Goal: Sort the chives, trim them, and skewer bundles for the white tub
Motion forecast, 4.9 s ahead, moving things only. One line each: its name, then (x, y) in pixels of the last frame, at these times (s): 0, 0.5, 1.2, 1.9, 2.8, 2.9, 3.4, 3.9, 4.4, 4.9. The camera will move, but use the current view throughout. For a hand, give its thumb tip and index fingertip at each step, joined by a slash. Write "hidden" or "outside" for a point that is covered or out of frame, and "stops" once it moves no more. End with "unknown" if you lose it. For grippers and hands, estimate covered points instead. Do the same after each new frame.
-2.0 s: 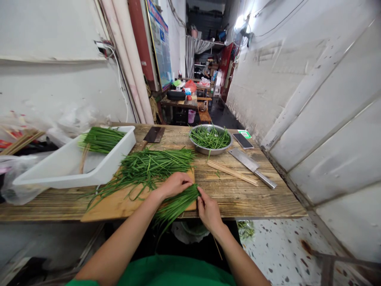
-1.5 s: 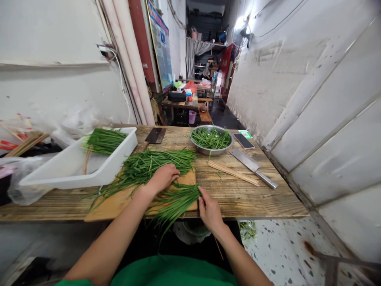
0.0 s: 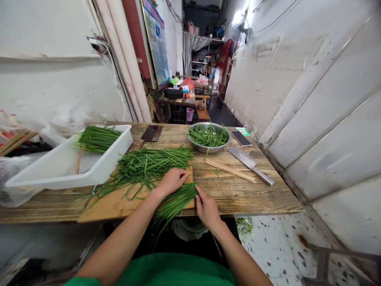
left hand: (188, 175)/(186, 181) (190, 183)/(191, 187) (181, 171)/(179, 175) (187, 175)/(188, 177) (189, 183)/(192, 185) (186, 179)/(189, 181) (178, 170)/(180, 170) (186, 175)/(189, 175) (188, 176)/(189, 178) (187, 181)/(189, 184)

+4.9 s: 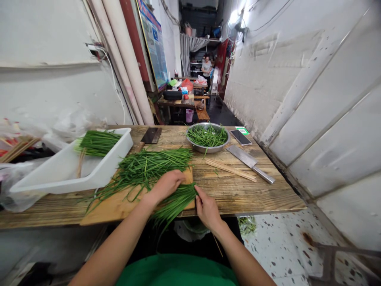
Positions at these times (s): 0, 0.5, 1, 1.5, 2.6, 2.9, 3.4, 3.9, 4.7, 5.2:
left hand: (186, 182)/(189, 185) (176, 173)/(178, 175) (184, 176)/(184, 179) (186, 176)/(187, 178) (186, 177)/(188, 178) (186, 177)/(188, 179) (187, 184)/(190, 187) (177, 171)/(180, 170) (181, 175)/(185, 174) (181, 173)/(183, 174)

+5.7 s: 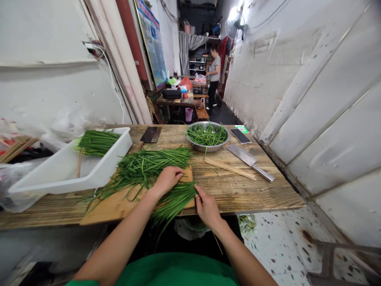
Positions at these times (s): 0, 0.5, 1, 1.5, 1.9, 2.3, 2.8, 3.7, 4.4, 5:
left hand: (183, 174)/(186, 175) (183, 172)/(184, 173) (186, 175)/(187, 178) (186, 176)/(187, 179) (186, 176)/(186, 180) (189, 181)/(191, 184) (183, 175)/(184, 177) (186, 175)/(188, 173) (187, 177)/(188, 179) (187, 176)/(188, 178)

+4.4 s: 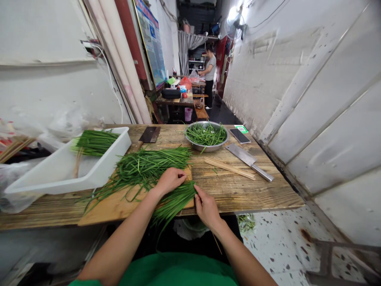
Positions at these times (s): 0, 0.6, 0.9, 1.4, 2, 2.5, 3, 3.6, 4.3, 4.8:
left hand: (186, 177)/(187, 179) (186, 176)/(188, 179) (186, 177)/(188, 179) (172, 165)/(174, 165) (177, 163)/(177, 165) (185, 176)/(187, 177) (187, 175)/(187, 178) (187, 175)/(187, 179) (178, 168)/(178, 169) (178, 168)/(178, 168)

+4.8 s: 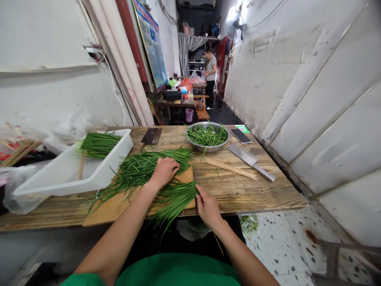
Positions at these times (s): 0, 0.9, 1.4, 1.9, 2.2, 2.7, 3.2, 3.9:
left hand: (179, 168)/(179, 169) (185, 177)/(186, 176) (188, 177)/(188, 177) (188, 177)/(190, 178) (186, 177)/(188, 179) (185, 176)/(185, 178) (187, 176)/(187, 179) (187, 177)/(189, 176)

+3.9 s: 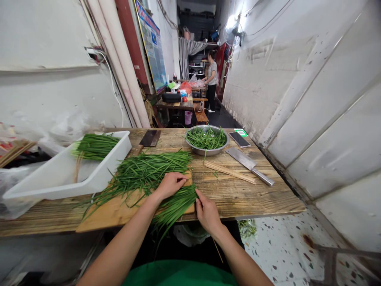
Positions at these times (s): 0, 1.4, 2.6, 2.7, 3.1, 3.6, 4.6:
bunch of green chives on a bamboo skewer: (177, 204) (162, 188) (165, 176) (165, 176) (163, 175) (180, 166) (151, 187)
left hand: (186, 180)/(189, 180) (164, 165)/(165, 156) (168, 154)/(171, 153) (166, 155)/(169, 153) (164, 154)/(169, 151) (136, 148)/(140, 146) (136, 176)/(141, 176)
right hand: (198, 201)/(194, 189) (185, 174)/(183, 155) (185, 172)/(185, 153) (184, 172)/(184, 154) (179, 173)/(180, 154) (204, 165)/(209, 149) (185, 182)/(188, 166)

